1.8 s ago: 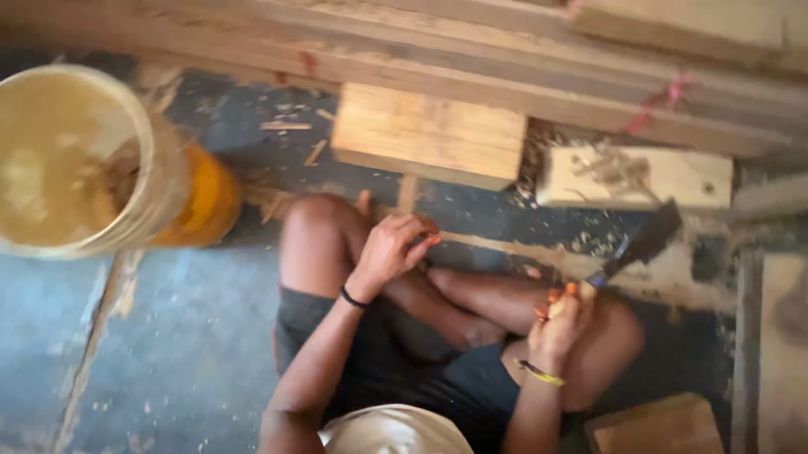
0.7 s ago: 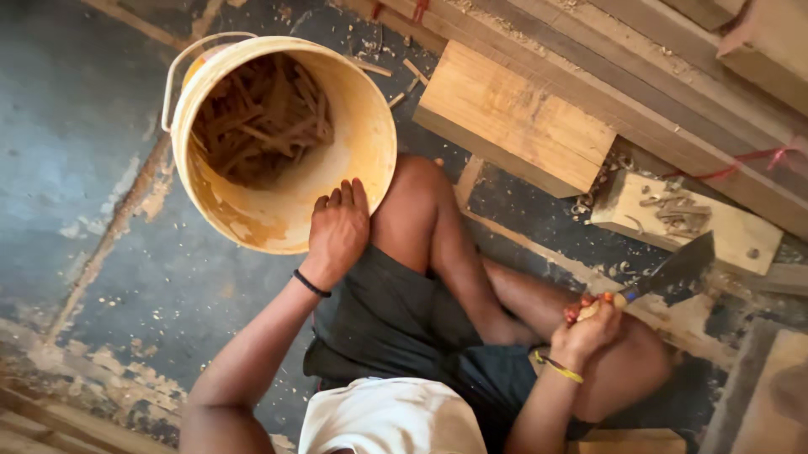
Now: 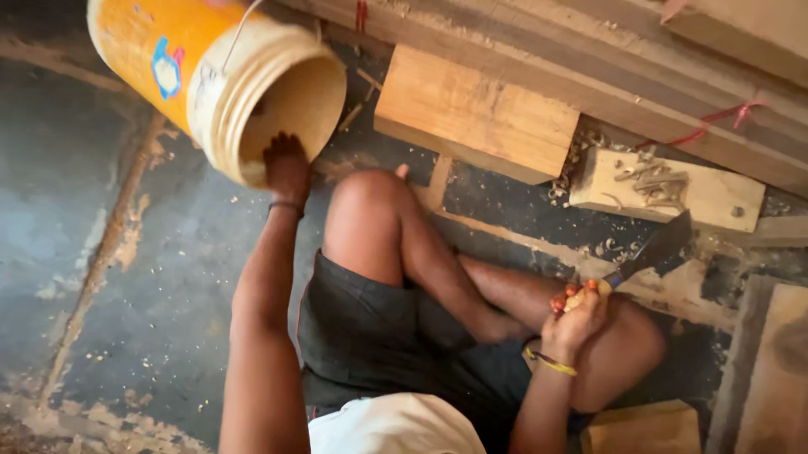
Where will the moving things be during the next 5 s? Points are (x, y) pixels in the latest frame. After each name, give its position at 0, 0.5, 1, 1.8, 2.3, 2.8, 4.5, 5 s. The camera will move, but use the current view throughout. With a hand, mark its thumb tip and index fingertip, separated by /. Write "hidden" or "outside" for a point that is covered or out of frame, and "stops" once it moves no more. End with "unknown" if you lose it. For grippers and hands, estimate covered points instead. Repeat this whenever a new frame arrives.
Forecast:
yellow plastic bucket: (217, 78) (238, 92) (223, 93) (224, 118) (255, 120) (225, 118) hidden (105, 119)
wide chisel with wooden handle: (631, 267) (620, 239) (580, 212) (561, 215) (595, 219) (547, 216) (551, 222) (548, 212)
bunch of short wooden sticks: (261, 100) (283, 110) (304, 119) (332, 167) (334, 160) (349, 174) stops
left hand: (298, 148)/(293, 137) (317, 112)/(299, 93) (329, 105)/(299, 85) (323, 136)/(292, 116) (388, 172)/(355, 134) (325, 193)/(299, 157) unknown
right hand: (595, 283)/(588, 284) (575, 263)/(576, 268) (544, 253)/(555, 258) (538, 257)/(555, 261) (563, 254)/(575, 265) (529, 254)/(547, 257) (537, 263)/(557, 261) (535, 255)/(554, 255)

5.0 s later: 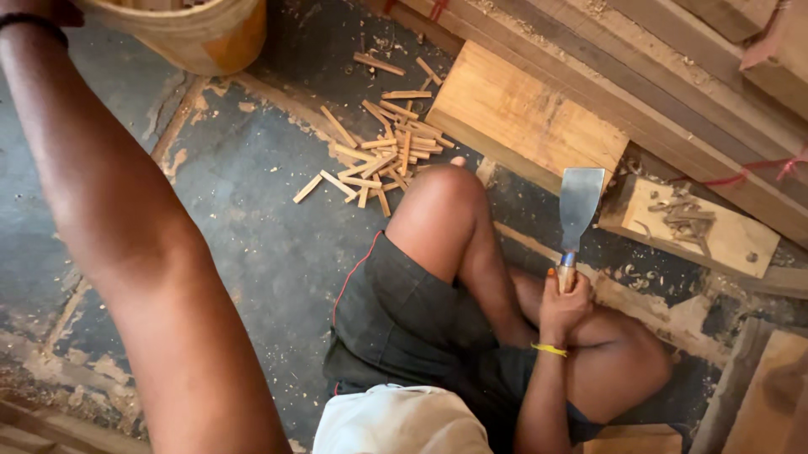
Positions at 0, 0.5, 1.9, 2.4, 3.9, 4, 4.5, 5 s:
yellow plastic bucket: (183, 28) (263, 6) stops
wide chisel with wooden handle: (573, 235) (570, 237) (567, 244) (587, 249) (576, 257) (577, 254) stops
thin wooden stick: (338, 126) (338, 126) (342, 78) (536, 111) (586, 161) stops
right hand: (551, 272)/(570, 276) (550, 275)/(567, 278) (546, 282)/(565, 286) (561, 287)/(575, 292) (564, 289)/(556, 293) (565, 288)/(556, 292) (567, 287)/(556, 288) (576, 286)/(559, 284)

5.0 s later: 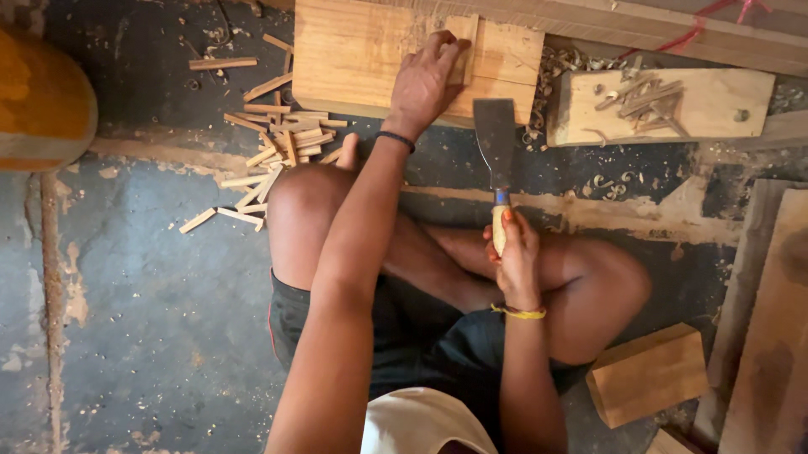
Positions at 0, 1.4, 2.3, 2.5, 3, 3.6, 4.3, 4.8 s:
wide chisel with wooden handle: (500, 170) (485, 167) (477, 155) (475, 145) (476, 129) (473, 126) (489, 108) (525, 139)
left hand: (462, 87)/(468, 41) (531, 168)/(501, 164) (524, 146)/(507, 147) (518, 136)/(512, 137) (520, 125)/(508, 127) (518, 115)/(511, 116) (537, 99)/(528, 97) (564, 158)/(548, 150)
right hand: (509, 212)/(494, 215) (496, 204)/(482, 208) (471, 193)/(464, 207) (470, 182)/(461, 195) (471, 167)/(460, 183) (473, 165)/(465, 182) (491, 142)/(479, 155) (533, 175)/(514, 186)

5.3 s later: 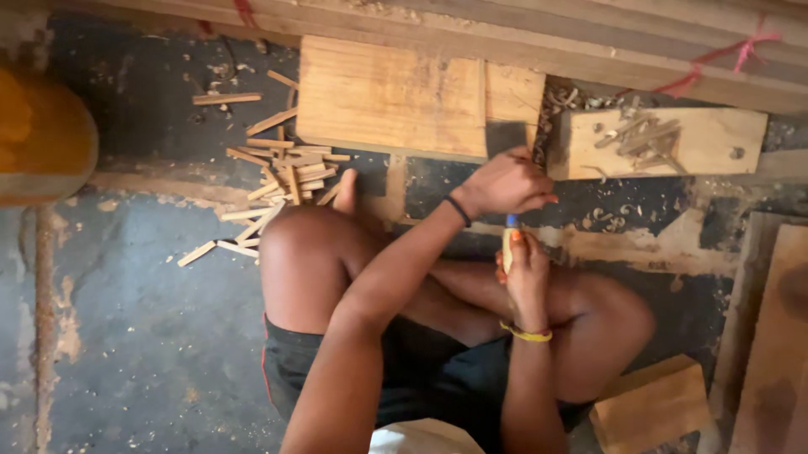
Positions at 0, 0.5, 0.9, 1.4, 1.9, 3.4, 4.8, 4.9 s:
wide chisel with wooden handle: (511, 199) (501, 196) (503, 197) (498, 196) (493, 196) (506, 129) (527, 188) (527, 187)
left hand: (552, 201)/(537, 194) (543, 193)/(528, 186) (547, 191)/(525, 186) (542, 187)/(523, 183) (536, 185)/(518, 180) (553, 117)/(553, 116) (477, 135)/(472, 120) (476, 133)/(470, 118)
right hand: (518, 232)/(507, 239) (509, 236)/(497, 247) (512, 236)/(500, 246) (507, 236)/(496, 246) (496, 235)/(485, 249) (503, 169)/(489, 179) (525, 221)/(513, 231) (526, 222)/(514, 231)

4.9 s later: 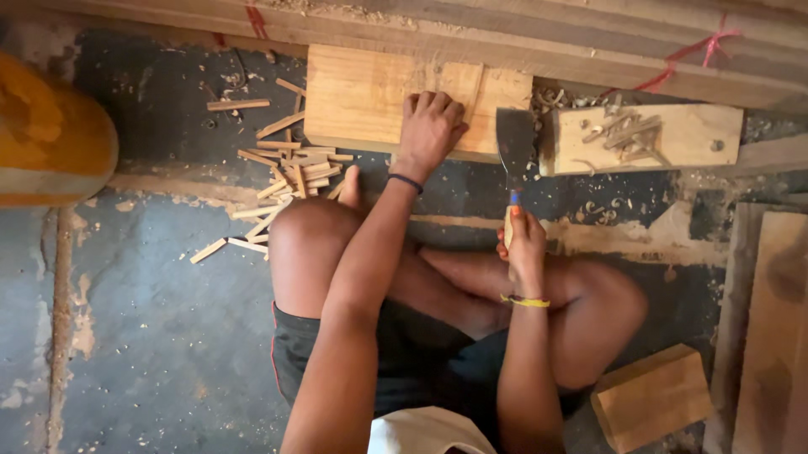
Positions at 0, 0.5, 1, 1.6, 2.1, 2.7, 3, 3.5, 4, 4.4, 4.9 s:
wide chisel with wooden handle: (515, 175) (513, 184) (493, 191) (481, 190) (477, 179) (487, 130) (491, 141) (520, 150) (502, 188) (501, 187) (496, 184)
left hand: (465, 126)/(458, 113) (490, 134)/(477, 84) (535, 199)/(511, 189) (522, 188)/(495, 183) (516, 177)/(493, 174) (528, 134)/(526, 136) (536, 134)/(521, 129) (566, 153)/(546, 147) (546, 192)/(525, 187) (545, 190)/(525, 187) (540, 183)/(520, 180)
right hand: (517, 208)/(506, 218) (517, 221)/(505, 226) (498, 229)/(488, 239) (483, 227)/(473, 239) (474, 215)/(466, 227) (485, 168)/(476, 186) (488, 169)/(479, 184) (522, 187)/(508, 199) (506, 223)/(496, 235) (505, 221)/(497, 236) (500, 219)/(493, 234)

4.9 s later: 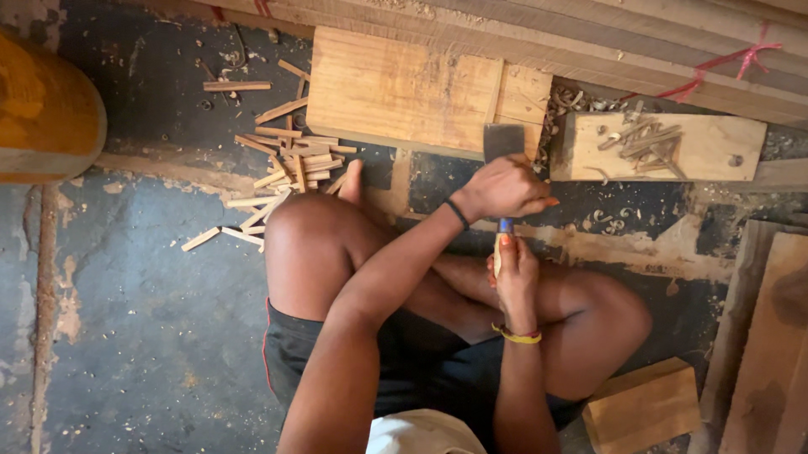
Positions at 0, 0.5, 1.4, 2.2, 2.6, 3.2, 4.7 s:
wide chisel with wooden handle: (505, 199) (504, 200) (500, 196) (502, 182) (510, 139) (521, 134) (527, 192)
left hand: (553, 204)/(531, 199) (548, 199)/(523, 194) (543, 195)/(523, 191) (542, 184)/(534, 180) (550, 137)/(537, 139) (549, 145)/(542, 133) (512, 136)/(501, 86)
right hand: (506, 236)/(497, 250) (502, 235)/(492, 245) (494, 229)/(485, 242) (495, 214)/(487, 228) (503, 172)/(495, 192) (526, 171)/(509, 180) (534, 232)/(520, 234)

